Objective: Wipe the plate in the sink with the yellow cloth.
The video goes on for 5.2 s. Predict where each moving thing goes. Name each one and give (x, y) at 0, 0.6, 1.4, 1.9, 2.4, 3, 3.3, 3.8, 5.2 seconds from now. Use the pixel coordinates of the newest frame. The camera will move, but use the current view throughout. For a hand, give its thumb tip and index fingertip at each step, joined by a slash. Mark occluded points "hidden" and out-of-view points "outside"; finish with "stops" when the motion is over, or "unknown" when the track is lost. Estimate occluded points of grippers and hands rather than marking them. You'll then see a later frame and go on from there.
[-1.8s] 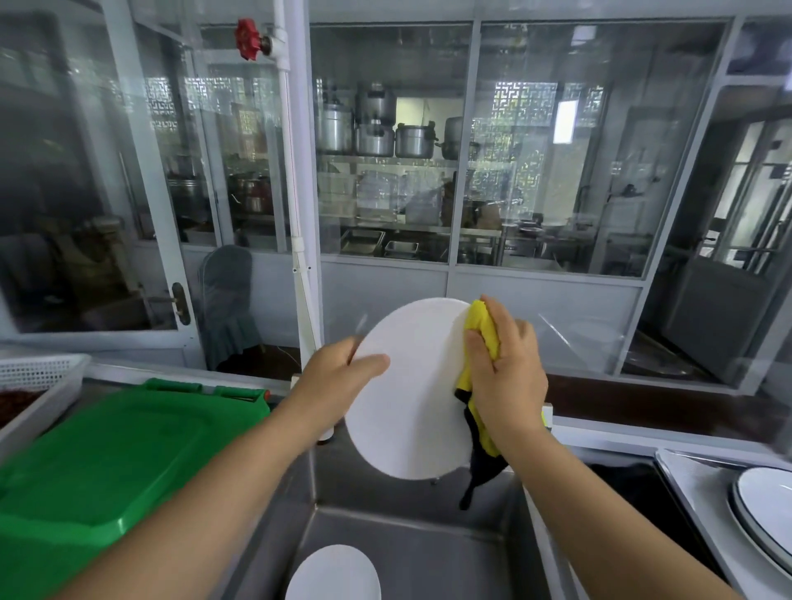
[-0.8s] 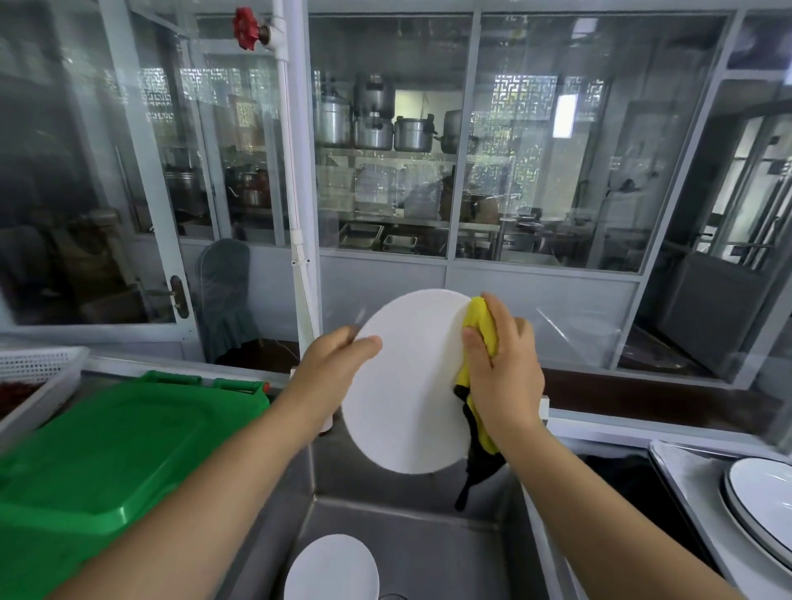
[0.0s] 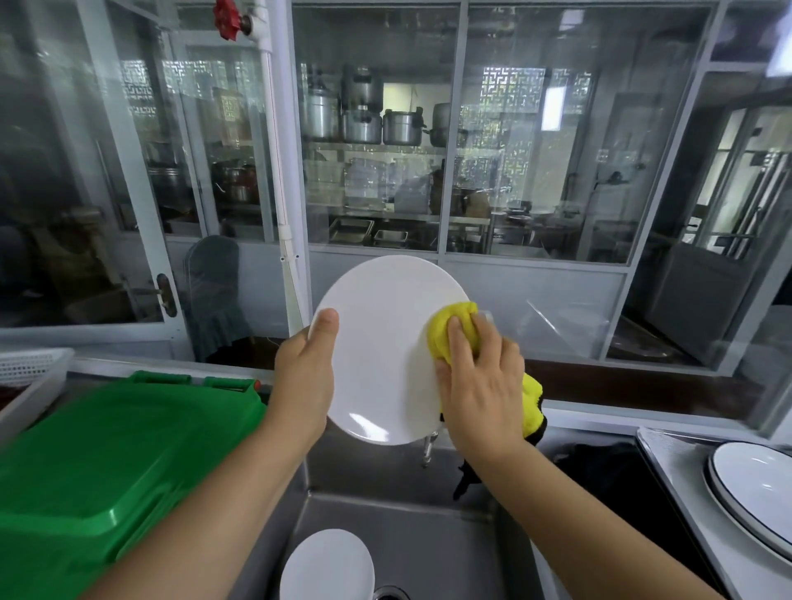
white plate: (394, 350) (408, 340) (419, 337) (399, 351) (403, 352) (401, 345) (387, 341) (391, 346) (404, 335)
yellow cloth with black trim: (485, 369) (432, 380) (432, 383) (498, 367) (500, 384) (442, 399) (472, 385) (437, 382) (460, 362)
left hand: (328, 309)/(351, 327) (334, 286)/(367, 318) (342, 284)/(371, 312) (328, 290)/(359, 324) (326, 297)/(350, 324) (364, 315)/(370, 327) (347, 312)/(353, 320) (349, 308)/(355, 315) (382, 308)/(389, 319)
right hand: (448, 354)/(463, 326) (389, 384)/(366, 349) (370, 388)/(359, 344) (468, 362)/(465, 324) (455, 339)/(457, 321) (386, 392)/(392, 361) (426, 372)/(443, 342) (393, 387)/(382, 355) (466, 292)/(453, 280)

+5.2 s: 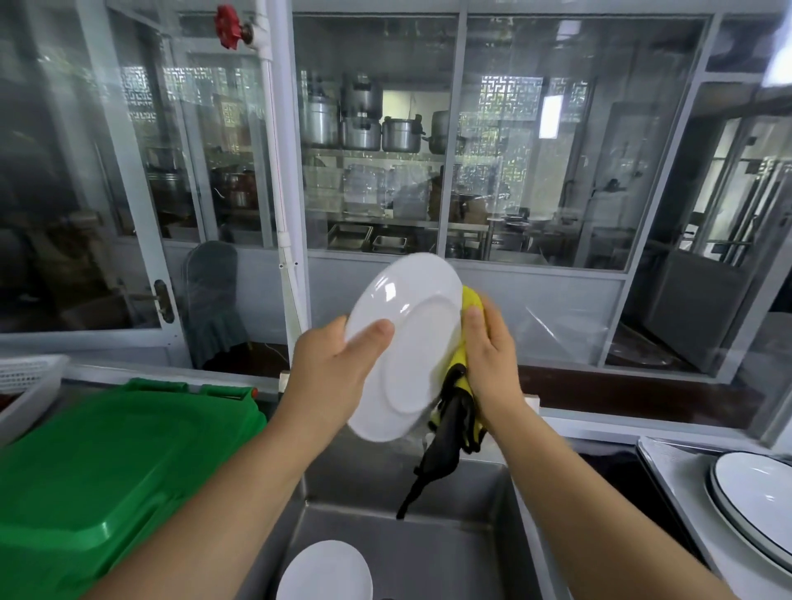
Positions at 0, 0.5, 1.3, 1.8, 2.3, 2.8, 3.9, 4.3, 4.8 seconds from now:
white plate: (405, 348) (387, 387) (404, 327) (387, 387) (399, 347) (390, 380) (386, 363) (372, 349) (350, 377)
yellow cloth with black trim: (460, 374) (473, 388) (461, 380) (462, 378) (468, 363) (475, 385) (417, 392) (393, 424) (402, 432)
left hand: (382, 321)/(389, 331) (384, 333)/(383, 330) (380, 306)/(379, 300) (385, 340)/(379, 338) (383, 307)/(382, 305) (377, 335)/(374, 334) (342, 329)/(350, 332) (305, 324)/(315, 323) (280, 340)/(286, 339)
right hand: (467, 303)/(454, 291) (429, 352)/(453, 314) (446, 327)/(467, 302) (413, 348)/(430, 293) (441, 315)/(465, 277) (433, 343)/(450, 302) (369, 369)/(372, 327) (338, 418)/(320, 391) (404, 400)/(407, 358)

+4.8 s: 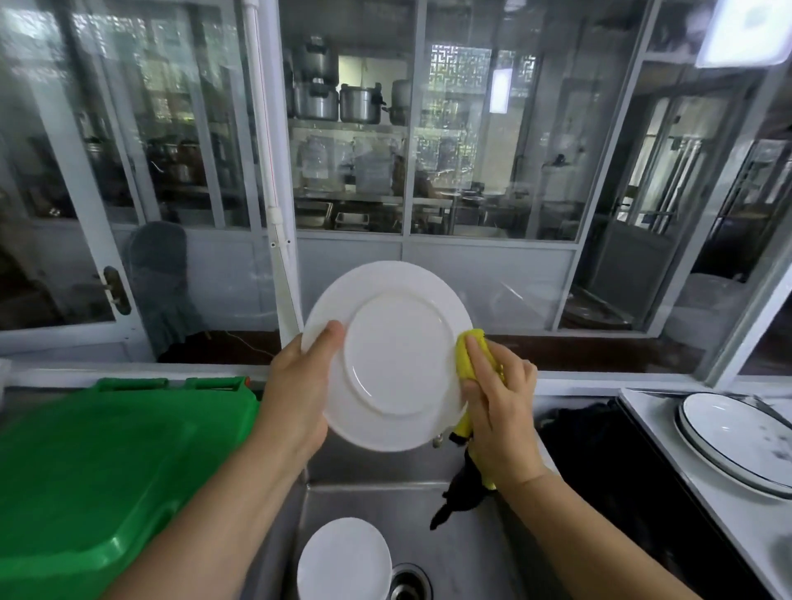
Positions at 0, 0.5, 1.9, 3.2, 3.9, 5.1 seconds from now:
white plate: (389, 355) (432, 393) outside outside outside hidden
yellow cloth with black trim: (474, 402) (469, 428) outside outside (636, 488) (439, 536)
left hand: (337, 320)/(346, 319) (395, 350)/(400, 349) outside outside (510, 532)/(503, 529) (324, 595)/(320, 590)
right hand: (472, 372)/(470, 330) (429, 432)/(411, 398) outside outside (616, 453)/(603, 424) (432, 518)/(427, 497)

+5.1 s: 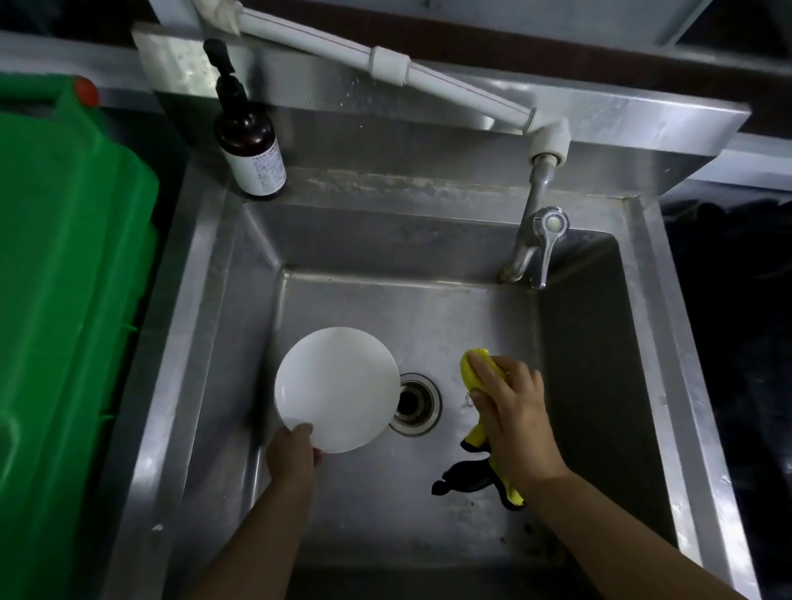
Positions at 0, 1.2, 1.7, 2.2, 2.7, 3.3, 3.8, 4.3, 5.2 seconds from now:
white plate: (337, 388) (531, 586) hidden hidden hidden hidden hidden hidden hidden
yellow cloth with black trim: (485, 427) (740, 534) hidden hidden hidden hidden hidden hidden hidden
left hand: (308, 428)/(304, 417) (285, 444)/(319, 436) unknown
right hand: (477, 394)/(473, 359) (714, 461)/(717, 416) unknown

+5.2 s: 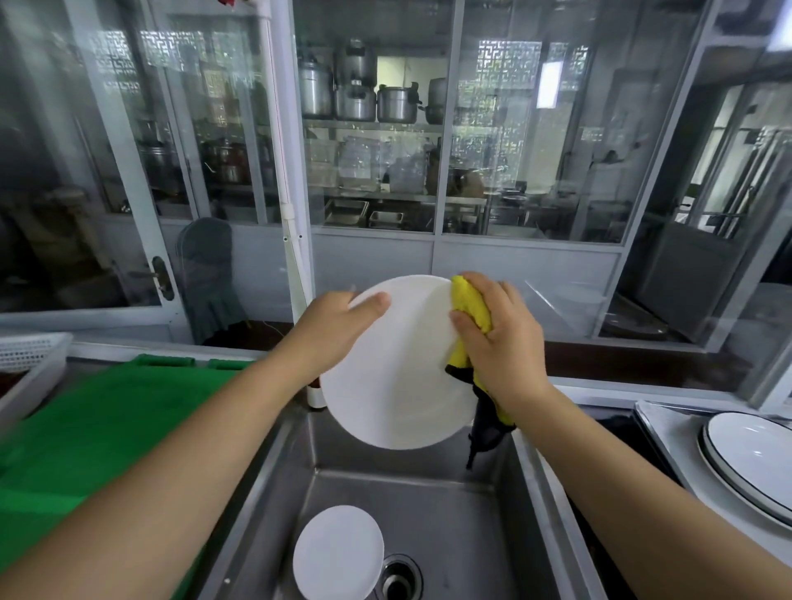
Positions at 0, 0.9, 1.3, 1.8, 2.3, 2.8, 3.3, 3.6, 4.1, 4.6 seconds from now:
white plate: (400, 361) (417, 345) (406, 319) (408, 334) (404, 309) (389, 324) (397, 337) (393, 334) (388, 332) (394, 340)
yellow cloth with black trim: (473, 353) (481, 313) (446, 371) (500, 302) (420, 388) (487, 368) (488, 379) (453, 378) (434, 390) (445, 335)
left hand: (390, 292)/(381, 329) (351, 282)/(362, 331) (334, 259)/(365, 292) (348, 264)/(359, 311) (329, 274)/(356, 283) (308, 275)/(335, 295) (313, 285)/(342, 311) (358, 293)/(364, 317) (336, 305)/(340, 306) (342, 299)/(352, 312)
right hand: (455, 308)/(461, 273) (430, 310)/(430, 264) (405, 381)/(375, 347) (465, 302)/(449, 263) (373, 390)/(361, 344) (465, 359)/(449, 330) (451, 324)/(455, 307) (437, 330)/(426, 325) (379, 407)/(385, 366) (386, 336)/(392, 291)

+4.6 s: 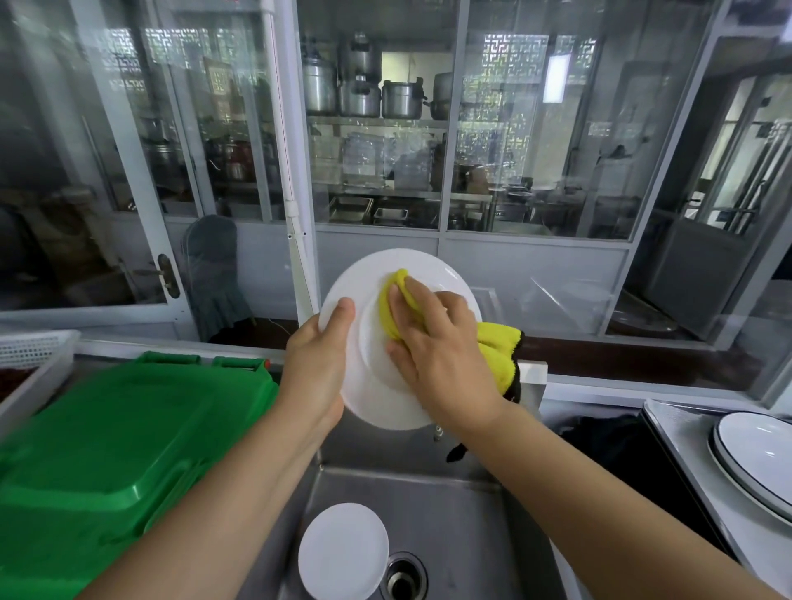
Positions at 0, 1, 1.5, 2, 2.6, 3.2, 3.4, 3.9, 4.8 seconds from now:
white plate: (400, 339) (397, 355) (418, 392) (398, 346) (397, 375) (412, 324) (407, 356) (403, 363) (412, 371)
yellow cloth with black trim: (452, 334) (454, 397) (453, 359) (457, 388) (466, 377) (471, 366) (482, 365) (472, 361) (492, 366)
left hand: (347, 297)/(357, 310) (349, 303)/(357, 314) (404, 330)/(410, 346) (353, 312)/(366, 318) (397, 307)/(378, 346) (338, 279)/(362, 286) (372, 294)/(374, 322) (411, 295)/(377, 333) (396, 307)/(400, 319)
right hand: (391, 335)/(397, 289) (422, 400)/(388, 384) (402, 324)/(391, 289) (465, 326)/(471, 296) (418, 348)/(436, 281) (453, 309)/(481, 277) (441, 328)/(469, 277) (423, 340)/(434, 273) (452, 318)/(462, 274)

